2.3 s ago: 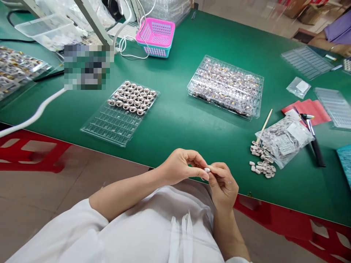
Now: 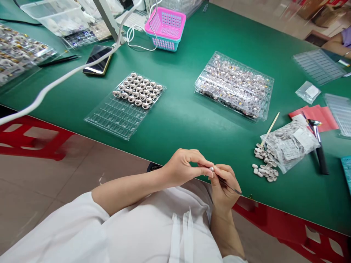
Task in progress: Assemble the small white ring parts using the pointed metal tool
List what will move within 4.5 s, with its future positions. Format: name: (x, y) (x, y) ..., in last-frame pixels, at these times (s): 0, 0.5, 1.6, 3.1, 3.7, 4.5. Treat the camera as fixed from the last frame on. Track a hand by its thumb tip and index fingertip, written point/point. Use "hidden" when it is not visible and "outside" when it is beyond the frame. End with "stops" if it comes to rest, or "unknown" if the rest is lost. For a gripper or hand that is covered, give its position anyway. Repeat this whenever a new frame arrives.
white ring-shaped assembly: (212, 169) (204, 175) (208, 171) (209, 182) (213, 172) (209, 168)
pointed metal tool: (229, 186) (235, 197) (223, 176) (233, 172) (222, 170) (225, 169)
left hand: (214, 175)/(215, 170) (206, 187)/(205, 171) (208, 169)/(204, 166) (208, 176)/(219, 181) (211, 168)/(220, 170) (210, 165)/(215, 163)
right hand: (212, 173)/(213, 171) (205, 179)/(205, 177) (213, 173)/(210, 171) (224, 173)/(218, 173) (213, 171)/(212, 170) (213, 171)/(208, 169)

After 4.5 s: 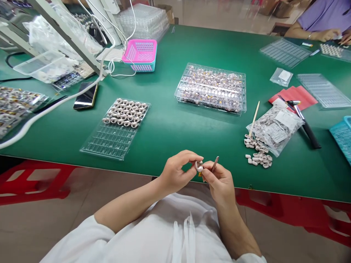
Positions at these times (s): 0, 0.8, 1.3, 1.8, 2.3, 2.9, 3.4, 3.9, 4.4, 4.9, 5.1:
white ring-shaped assembly: (199, 167) (199, 164) (199, 167) (199, 165) (198, 165) (197, 165) (198, 169) (205, 161) (201, 161) stops
pointed metal tool: (214, 165) (209, 169) (207, 167) (215, 165) (209, 171) (208, 169) (205, 170) (210, 157) (209, 156) (206, 160) (205, 157)
left hand: (198, 164)/(203, 161) (201, 164)/(202, 160) (201, 166)/(203, 164) (206, 165)/(203, 164) (204, 169)/(200, 164) (201, 170)/(201, 166) (202, 172)/(197, 165) (204, 169)/(203, 162) (199, 166)/(201, 164) stops
right hand: (204, 170)/(200, 169) (204, 168)/(203, 168) (203, 170)/(203, 166) (205, 169)/(206, 167) (203, 171)/(202, 169) (202, 170)/(199, 169) (203, 171)/(200, 172) (204, 162)/(205, 163) (202, 163)/(201, 164) stops

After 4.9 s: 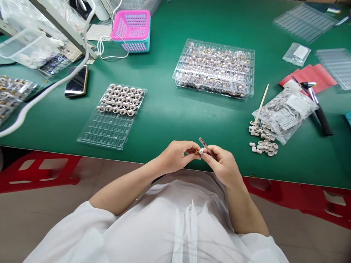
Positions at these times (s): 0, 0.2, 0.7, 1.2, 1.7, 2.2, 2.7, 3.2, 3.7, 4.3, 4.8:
pointed metal tool: (207, 148) (206, 146) (208, 143) (208, 144) (208, 146) (207, 150) (201, 163) (206, 153) (205, 150) (211, 163) (205, 176)
right hand: (203, 154)/(201, 155) (204, 152)/(201, 153) (204, 149)/(202, 150) (204, 150)/(202, 152) (203, 152)/(201, 154) (203, 153)/(200, 156) (205, 160)/(199, 155) (202, 157)/(200, 156) (202, 155)/(202, 159) (203, 161)/(199, 158) (206, 165)/(200, 160)

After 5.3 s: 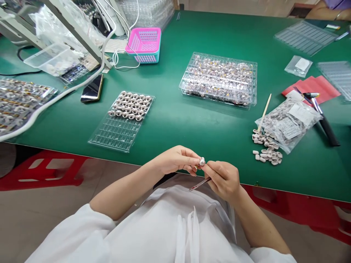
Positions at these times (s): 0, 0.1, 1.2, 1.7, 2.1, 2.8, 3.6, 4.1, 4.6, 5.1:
pointed metal tool: (202, 183) (202, 183) (245, 172) (233, 174) (232, 173) (231, 168) (221, 162) (224, 162) (226, 162) (224, 158)
left hand: (202, 163)/(203, 164) (203, 163)/(204, 164) (204, 156)/(203, 154) (203, 158)/(203, 155) (203, 157)/(203, 155) (205, 160)/(203, 161) (209, 156)/(208, 154) (207, 160)/(212, 153) (209, 164)/(215, 158) (210, 163)/(213, 158)
right hand: (208, 172)/(199, 164) (209, 172)/(199, 164) (237, 169)/(227, 163) (222, 171)/(219, 165) (220, 171)/(218, 166) (225, 167)/(221, 165) (203, 159)/(208, 157) (208, 159)/(210, 161) stops

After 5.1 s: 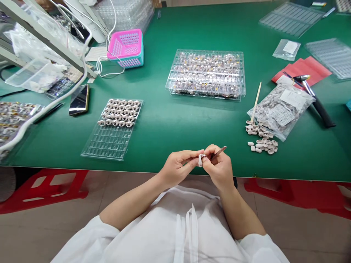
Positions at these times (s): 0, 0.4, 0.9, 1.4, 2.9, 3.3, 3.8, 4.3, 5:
white ring-shaped assembly: (201, 160) (197, 154) (198, 155) (197, 154) (198, 157) (200, 159) (200, 160) (196, 165) (200, 161)
pointed metal tool: (217, 154) (223, 154) (218, 156) (217, 156) (215, 163) (219, 161) (219, 156) (213, 165) hidden
left hand: (202, 161)/(206, 155) (201, 154)/(202, 150) (201, 155)/(201, 152) (199, 154)/(200, 150) (197, 156)/(202, 152) (197, 157)/(204, 152) (200, 159)/(203, 155) (200, 166)/(201, 164) (200, 162)/(201, 160)
right hand: (202, 157)/(205, 159) (207, 158)/(205, 153) (202, 159)/(202, 161) (200, 158)/(200, 158) (204, 160)/(203, 163) (204, 158)/(203, 161) (202, 159)/(206, 160) (201, 167)/(197, 163) (203, 165)/(202, 160)

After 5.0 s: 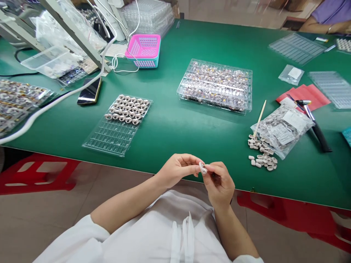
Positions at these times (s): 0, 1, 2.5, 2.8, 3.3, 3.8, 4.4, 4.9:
white ring-shaped assembly: (202, 168) (200, 169) (203, 162) (201, 158) (197, 155) (198, 157) (197, 158) (198, 161)
pointed metal tool: hidden (210, 199) (277, 164) (266, 157) (246, 164) (218, 173) (201, 182) (220, 176)
small white cap piece: hidden hidden hidden hidden hidden (209, 167) (201, 163) (210, 168)
left hand: (204, 170)/(204, 167) (202, 168)/(203, 166) (203, 163)/(202, 164) (204, 158)/(203, 161) (200, 156)/(199, 159) (203, 157)/(202, 160) (201, 158)/(200, 157) (202, 161)/(201, 160)
right hand: (204, 172)/(205, 167) (205, 174)/(203, 171) (271, 161)/(269, 159) (263, 156)/(259, 156) (257, 156)/(258, 155) (210, 170)/(210, 164) (202, 173)/(200, 161) (208, 172)/(211, 168)

